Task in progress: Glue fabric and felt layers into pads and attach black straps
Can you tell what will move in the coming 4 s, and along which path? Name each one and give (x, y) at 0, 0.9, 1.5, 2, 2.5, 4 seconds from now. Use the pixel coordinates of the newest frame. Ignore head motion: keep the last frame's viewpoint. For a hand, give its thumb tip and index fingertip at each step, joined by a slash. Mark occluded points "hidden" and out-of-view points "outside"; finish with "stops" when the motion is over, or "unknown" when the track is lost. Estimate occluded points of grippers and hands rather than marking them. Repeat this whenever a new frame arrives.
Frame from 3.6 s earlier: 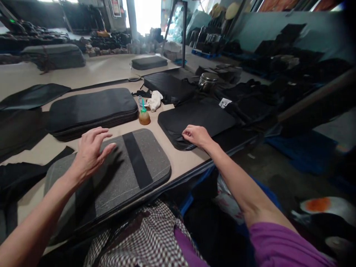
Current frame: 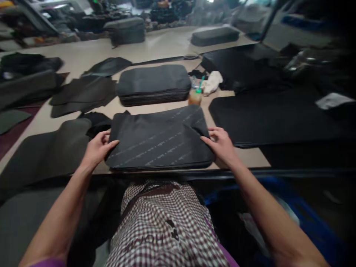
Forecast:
left hand: (119, 142)/(113, 133) (115, 144)/(113, 137) (116, 146)/(113, 138) (115, 145)/(108, 132) (117, 145)/(120, 140) (87, 146)/(73, 138)
right hand: (202, 138)/(208, 141) (203, 140)/(209, 139) (202, 140)/(209, 140) (200, 139)/(210, 126) (205, 136)/(195, 135) (185, 125)/(188, 114)

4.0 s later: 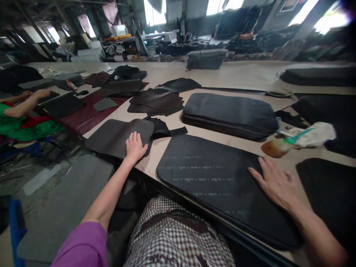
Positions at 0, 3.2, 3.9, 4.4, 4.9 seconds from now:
plain dark rounded fabric sheet: (118, 136) (214, 179) stops
glue bottle with green nozzle: (276, 147) hidden (231, 146) (190, 156) (186, 161)
left hand: (146, 143)/(140, 133) (200, 175)/(205, 161) (206, 184)/(207, 165) (207, 187)/(207, 170) (208, 188)/(206, 166)

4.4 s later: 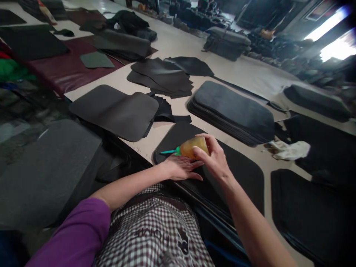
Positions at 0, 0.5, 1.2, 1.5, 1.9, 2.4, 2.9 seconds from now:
glue bottle with green nozzle: (193, 148) (188, 150) (205, 125) (223, 131) (293, 170) (339, 217) outside
right hand: (193, 149)/(196, 138) (184, 155)/(190, 140) (199, 127)/(208, 118) (217, 131)/(227, 124) (281, 168)/(299, 163) (329, 211)/(346, 209) outside

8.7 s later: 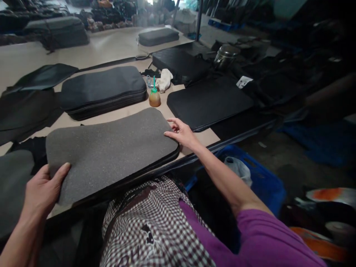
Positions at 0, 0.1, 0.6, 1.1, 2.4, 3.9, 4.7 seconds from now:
gray felt sheet: (111, 152) (113, 152) (111, 150) (119, 147) (122, 150) stops
left hand: (68, 165)/(65, 164) (71, 165)/(66, 165) (70, 165)/(65, 165) (76, 163)/(69, 161) (72, 164)/(65, 166) (100, 159)/(86, 149) (118, 156)/(109, 143)
right hand: (165, 134)/(166, 122) (166, 135)/(166, 123) (167, 134)/(168, 122) (168, 136)/(169, 124) (162, 146)/(156, 144) (160, 147)/(158, 141) (160, 141)/(158, 140)

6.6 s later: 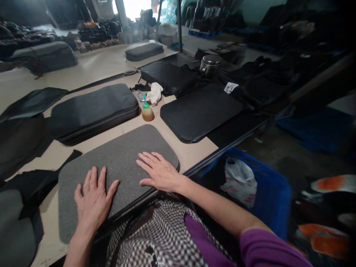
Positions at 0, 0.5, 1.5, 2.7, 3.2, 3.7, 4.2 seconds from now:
glue bottle with green nozzle: (147, 113) (135, 124) (93, 163) (81, 163) (86, 143) (104, 139) (162, 115)

